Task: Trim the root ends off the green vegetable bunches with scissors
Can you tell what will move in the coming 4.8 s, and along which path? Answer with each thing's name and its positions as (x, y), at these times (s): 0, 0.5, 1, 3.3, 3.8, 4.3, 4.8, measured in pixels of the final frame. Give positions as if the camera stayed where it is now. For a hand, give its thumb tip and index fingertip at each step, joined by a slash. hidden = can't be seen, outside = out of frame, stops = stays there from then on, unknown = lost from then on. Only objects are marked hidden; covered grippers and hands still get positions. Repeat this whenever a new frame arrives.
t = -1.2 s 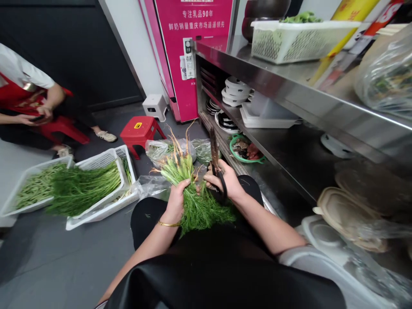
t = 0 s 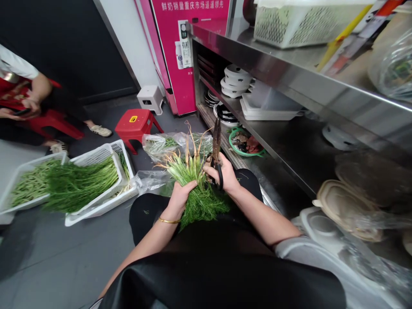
bunch of feathery green vegetables: (193, 185) (194, 188) (200, 189) hidden (137, 184) (145, 192) (176, 192)
rusty black-handled scissors: (216, 156) (202, 166) (213, 155) (203, 157) (248, 134) (206, 125) (163, 116)
left hand: (200, 181)/(198, 168) (202, 184)/(200, 173) (207, 191)/(205, 167) unknown
right hand: (201, 169)/(209, 162) (199, 176)/(206, 168) (201, 162)/(210, 155) (189, 167)/(194, 165) (222, 143)/(230, 142) unknown

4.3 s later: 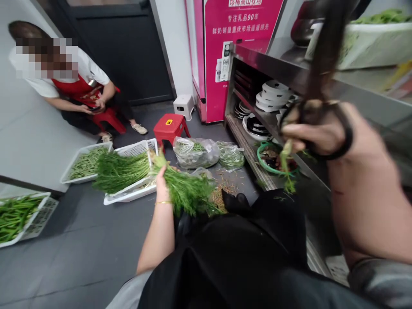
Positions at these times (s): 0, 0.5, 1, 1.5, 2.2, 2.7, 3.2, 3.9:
bunch of feathery green vegetables: (180, 186) (215, 191) (210, 179) (210, 182) stops
rusty black-handled scissors: (256, 134) (218, 122) (267, 153) (254, 184) (255, 187) (252, 186) (257, 186) (262, 184)
left hand: (167, 166)/(171, 164) (216, 176)/(222, 170) (219, 171)/(216, 170) (220, 170)/(216, 171) (221, 175)/(216, 176) (221, 177)/(217, 177) stops

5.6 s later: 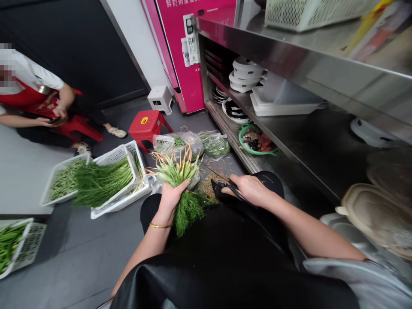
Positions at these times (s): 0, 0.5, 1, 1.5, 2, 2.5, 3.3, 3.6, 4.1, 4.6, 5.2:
bunch of feathery green vegetables: (183, 189) (184, 190) (186, 189) (185, 188) (185, 189) (187, 189) (189, 194) stops
left hand: (191, 180)/(187, 171) (194, 182)/(191, 172) (195, 181)/(192, 174) (192, 177)/(189, 173) (192, 178)/(187, 171) (196, 183)/(192, 174) (198, 192)/(198, 185) (197, 192)/(197, 185) (193, 186)/(198, 191) unknown
right hand: (221, 190)/(232, 187) (222, 188)/(231, 188) (219, 193)/(228, 186) (219, 194)/(229, 189) (222, 191)/(232, 189) (224, 190)/(234, 186) (231, 198)/(239, 191) (231, 198)/(239, 191) (231, 192)/(238, 186) (229, 195)/(237, 189) (232, 197)/(240, 192)

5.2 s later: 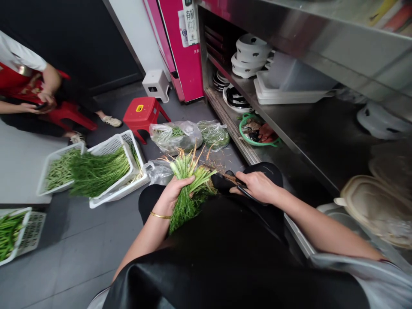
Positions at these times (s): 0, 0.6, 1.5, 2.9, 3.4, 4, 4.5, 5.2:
bunch of feathery green vegetables: (188, 185) (190, 184) (193, 184) (192, 184) (194, 184) stops
rusty black-handled scissors: (233, 180) (225, 185) (225, 186) (233, 180) (236, 181) (236, 182) (236, 183) (244, 180)
left hand: (197, 178)/(198, 173) (201, 177)/(199, 174) (198, 174)/(199, 171) (204, 180)/(200, 187) (201, 184)/(203, 176) (204, 185)/(206, 176) (205, 187)/(207, 180) (203, 189)/(208, 181)
right hand: (232, 188)/(239, 183) (220, 194)/(231, 190) (220, 193)/(229, 190) (229, 186)/(239, 180) (231, 188)/(238, 185) (234, 189)/(241, 188) (232, 190)/(240, 188) (240, 187)/(246, 189)

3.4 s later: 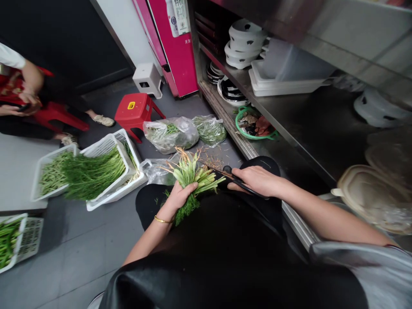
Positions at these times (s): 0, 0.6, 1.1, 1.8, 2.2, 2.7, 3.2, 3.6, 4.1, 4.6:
left hand: (197, 183)/(199, 175) (199, 184)/(202, 175) (201, 186)/(203, 178) (199, 189)/(204, 179) (201, 192)/(206, 184) (201, 189)/(203, 183) (196, 185)/(201, 178) (201, 184)/(203, 184) (202, 184)/(205, 183) (204, 184)/(206, 185)
right hand: (228, 185)/(235, 181) (230, 187)/(237, 185) (229, 188)/(236, 185) (237, 184)/(243, 186) (229, 185)/(236, 186) (232, 187)/(238, 182) (235, 187)/(246, 182) (232, 193)/(241, 186) (229, 192)/(238, 186) (230, 192)/(240, 180)

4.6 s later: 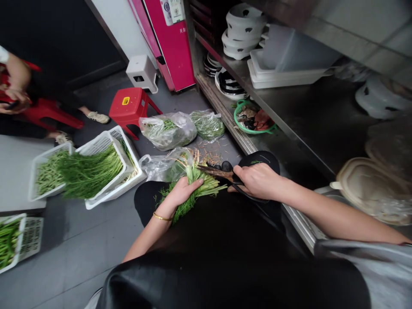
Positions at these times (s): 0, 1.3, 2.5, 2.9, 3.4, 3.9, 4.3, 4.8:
bunch of feathery green vegetables: (191, 185) (195, 188) (196, 190) (198, 193) stops
left hand: (203, 180)/(205, 181) (199, 187)/(202, 189) (204, 192)/(207, 192) (205, 194)/(208, 196) stops
right hand: (229, 188)/(239, 175) (231, 189)/(240, 187) (234, 190)/(242, 182) (233, 191)/(240, 177) (234, 192)/(241, 179) stops

